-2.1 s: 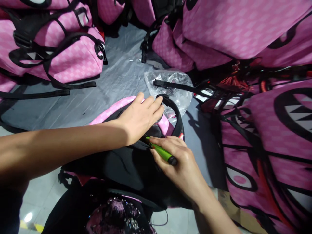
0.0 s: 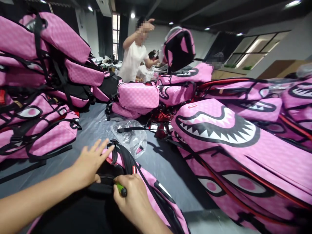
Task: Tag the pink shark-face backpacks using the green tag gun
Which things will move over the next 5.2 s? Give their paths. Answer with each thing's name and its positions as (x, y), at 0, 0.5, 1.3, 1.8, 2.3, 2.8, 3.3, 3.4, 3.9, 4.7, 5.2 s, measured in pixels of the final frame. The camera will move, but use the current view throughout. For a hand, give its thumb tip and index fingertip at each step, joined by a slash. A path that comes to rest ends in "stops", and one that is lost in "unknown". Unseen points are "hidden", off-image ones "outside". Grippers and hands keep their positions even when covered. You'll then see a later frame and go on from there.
green pen-shaped tag tool: (120, 189) (113, 195) (103, 190) (103, 190) (105, 188) (103, 187) (104, 187) (101, 186) (102, 183) (139, 149) (155, 146)
pink shark backpack with black back: (107, 205) (116, 225) (109, 218) (105, 216) (105, 214) (106, 213) (105, 214) (103, 211) (105, 209) (110, 205) (108, 208)
small pink and black tag: hidden (137, 152) (137, 152) (137, 152) (137, 152) (137, 152) (137, 152) (137, 152) (137, 152) (144, 150) (149, 148)
left hand: (95, 178)/(112, 148) (87, 180)/(106, 147) (84, 172)/(105, 148) (87, 169)/(105, 148) (87, 170)/(105, 148) (85, 169)/(105, 148) (85, 168)/(105, 148) (84, 167)/(105, 147) stops
right hand: (116, 188)/(112, 186) (107, 194)/(103, 191) (97, 189)/(93, 183) (96, 187)/(92, 182) (97, 187)/(94, 181) (98, 186)/(95, 181) (98, 185)/(95, 181) (97, 185)/(94, 181) (95, 184)/(94, 181) (136, 146)/(139, 144) (148, 147)/(150, 148)

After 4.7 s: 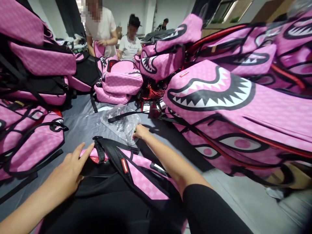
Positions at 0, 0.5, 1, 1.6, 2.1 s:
green pen-shaped tag tool: (135, 135) (151, 127) (124, 178) (108, 182) (98, 187)
pink shark backpack with black back: (115, 198) (113, 202) (97, 232) (100, 226) (102, 225)
small pink and black tag: (140, 134) (144, 131) (99, 178) hidden hidden
left hand: (77, 171)/(92, 145) (78, 172)/(92, 145) (88, 180)/(94, 182) (68, 203)/(63, 184) (72, 200)/(54, 181)
right hand: (132, 132)/(134, 130) (144, 131)/(146, 131) (113, 172)/(106, 176) (110, 179)/(100, 184) (102, 181)/(101, 185)

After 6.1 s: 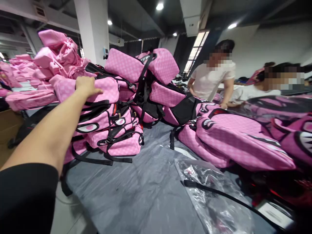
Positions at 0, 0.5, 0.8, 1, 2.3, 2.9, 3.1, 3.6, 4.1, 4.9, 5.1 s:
green pen-shaped tag tool: hidden hidden hidden hidden (186, 116) (180, 145) (181, 146) outside outside outside hidden
pink shark backpack with black back: (181, 112) (181, 112) (181, 112) (181, 112) (187, 108) (179, 123) (180, 126) (175, 130) (165, 196) outside outside
pink checkered backpack with strap across its base: (88, 90) (84, 83) (80, 94) (87, 90) stops
pink checkered backpack: (167, 95) (167, 95) (167, 95) (167, 95) (171, 78) (167, 86) (168, 94) stops
left hand: (107, 90)/(92, 81) (103, 69)/(86, 71) (117, 84)/(111, 72) (166, 101)/(167, 93) (168, 77)/(161, 75) (170, 81)/(165, 77) (173, 102)/(170, 96) (161, 124)/(157, 125) (131, 181)/(127, 173) (76, 209)/(73, 189) (130, 194)/(130, 155)

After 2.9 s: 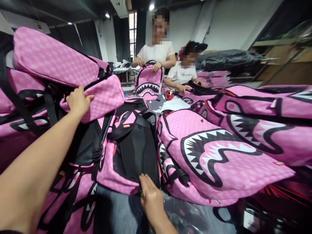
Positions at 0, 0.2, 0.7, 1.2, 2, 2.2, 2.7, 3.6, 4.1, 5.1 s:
green pen-shaped tag tool: (142, 192) (143, 204) outside outside hidden hidden hidden hidden hidden hidden
pink shark backpack with black back: (132, 151) (133, 165) (130, 167) outside hidden hidden hidden hidden hidden hidden
pink checkered backpack: (97, 99) (103, 112) stops
left hand: (93, 97)/(84, 89) (108, 139)/(99, 128) (108, 170)/(103, 171) unknown
right hand: (148, 193)/(138, 175) (156, 214)/(143, 189) outside outside unknown

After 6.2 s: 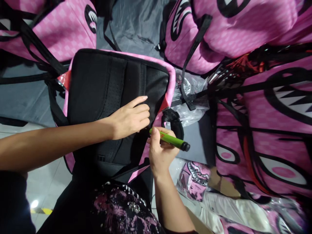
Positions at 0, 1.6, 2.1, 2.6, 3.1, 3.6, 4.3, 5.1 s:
green pen-shaped tag tool: (170, 139) hidden hidden (197, 163) (184, 185) (180, 159) (171, 153) (170, 153)
pink shark backpack with black back: (117, 114) hidden (126, 122) (140, 167) (151, 178) (147, 170) (141, 164) (139, 160)
right hand: (154, 127)/(154, 129) (102, 70)/(92, 55) unknown

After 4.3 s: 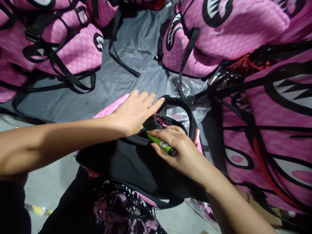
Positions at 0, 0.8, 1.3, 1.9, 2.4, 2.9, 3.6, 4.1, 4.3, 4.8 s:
green pen-shaped tag tool: (162, 144) (161, 144) (161, 143) (159, 141) (159, 141) (160, 141) (157, 140) (146, 140) (150, 144) (143, 139)
pink shark backpack with black back: (136, 156) (135, 153) (136, 148) (134, 148) (134, 147) (135, 149) (141, 159) (151, 164) (153, 163) (152, 161)
left hand: (145, 122)/(163, 98) (149, 117)/(174, 97) (151, 119)/(175, 98) (151, 118)/(171, 98) (150, 116)/(170, 98) (149, 115)/(168, 98) (146, 121)/(168, 97) (123, 129)/(151, 94) (120, 125)/(149, 97) (118, 119)/(148, 98)
right hand: (155, 143)/(149, 137) (153, 141)/(148, 137) (152, 137)/(149, 135) (150, 136)/(147, 134) (151, 136)/(148, 135) (151, 135)/(148, 133) (150, 136)/(147, 134) (138, 137)/(135, 133) (143, 140)/(139, 135) (133, 135)/(130, 130)

